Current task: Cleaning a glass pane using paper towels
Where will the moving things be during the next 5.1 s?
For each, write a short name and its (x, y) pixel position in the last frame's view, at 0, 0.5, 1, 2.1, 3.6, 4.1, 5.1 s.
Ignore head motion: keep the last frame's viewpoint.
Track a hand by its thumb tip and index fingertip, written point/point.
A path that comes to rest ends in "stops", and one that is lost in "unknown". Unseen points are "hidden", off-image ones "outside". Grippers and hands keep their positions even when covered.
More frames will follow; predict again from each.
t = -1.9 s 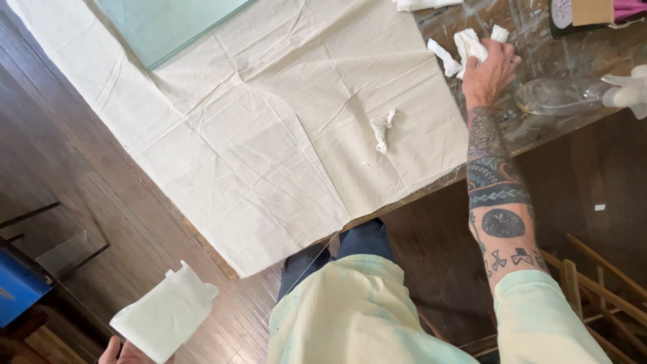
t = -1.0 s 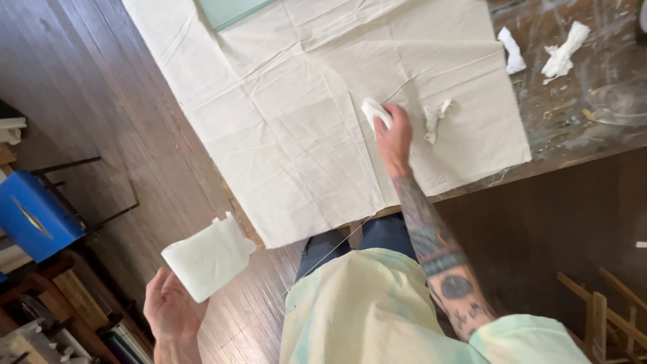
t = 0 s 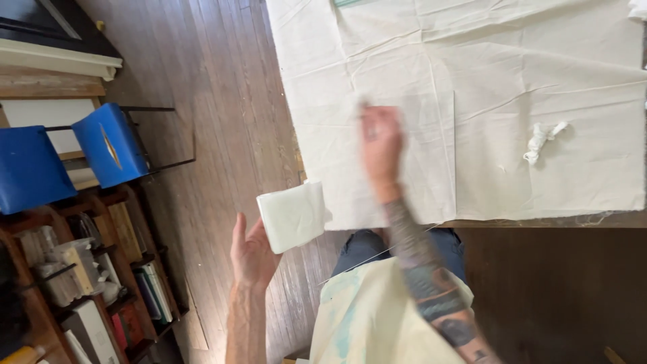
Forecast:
wadded white paper towel: (364, 109) (450, 116) (161, 162) (440, 144) (391, 166) (274, 240) (254, 303)
left hand: (237, 214)/(283, 200) (220, 216)/(279, 196) (218, 216)/(282, 192) (213, 220)/(280, 194) (223, 221)/(284, 194) (218, 224)/(286, 201) (216, 220)/(281, 202)
right hand: (363, 120)/(361, 113) (446, 125)/(452, 110) (198, 177)/(177, 161) (439, 157)/(440, 142) (441, 176)/(446, 162) (302, 253)/(301, 231) (300, 315)/(288, 294)

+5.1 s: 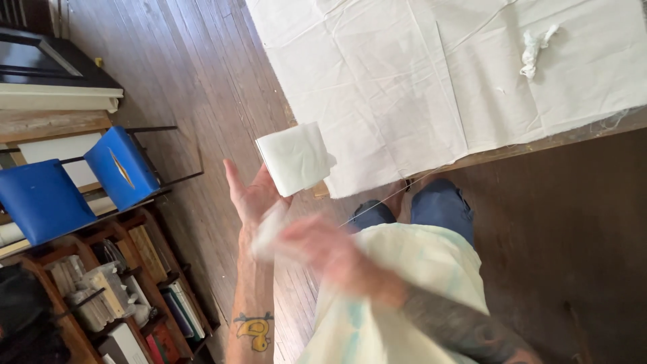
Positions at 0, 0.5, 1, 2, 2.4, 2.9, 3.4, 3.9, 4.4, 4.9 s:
clear glass pane: (339, 121) (349, 120) (348, 119) (355, 125) (352, 117) (346, 108) (347, 114) (349, 121) (339, 129) (336, 129)
wadded white paper towel: (269, 232) (453, 146) (320, 263) (465, 134) (452, 78) (454, 98) (462, 177) (462, 145) (252, 290) (391, 152)
left hand: (221, 163)/(282, 145) (222, 165)/(286, 140) (221, 171)/(281, 143) (236, 172)/(289, 141) (240, 164)/(294, 136) (230, 160)/(290, 136) (232, 165)/(289, 136) (230, 170)/(282, 138) (211, 180)/(278, 148) (215, 175)/(279, 150)
right hand: (316, 239)/(301, 220) (446, 154)/(446, 142) (338, 260)/(328, 235) (465, 142)/(467, 130) (449, 85)/(449, 74) (452, 105)/(452, 99) (470, 176)/(470, 177) (460, 151)/(457, 139) (290, 288)/(275, 280) (390, 163)/(390, 143)

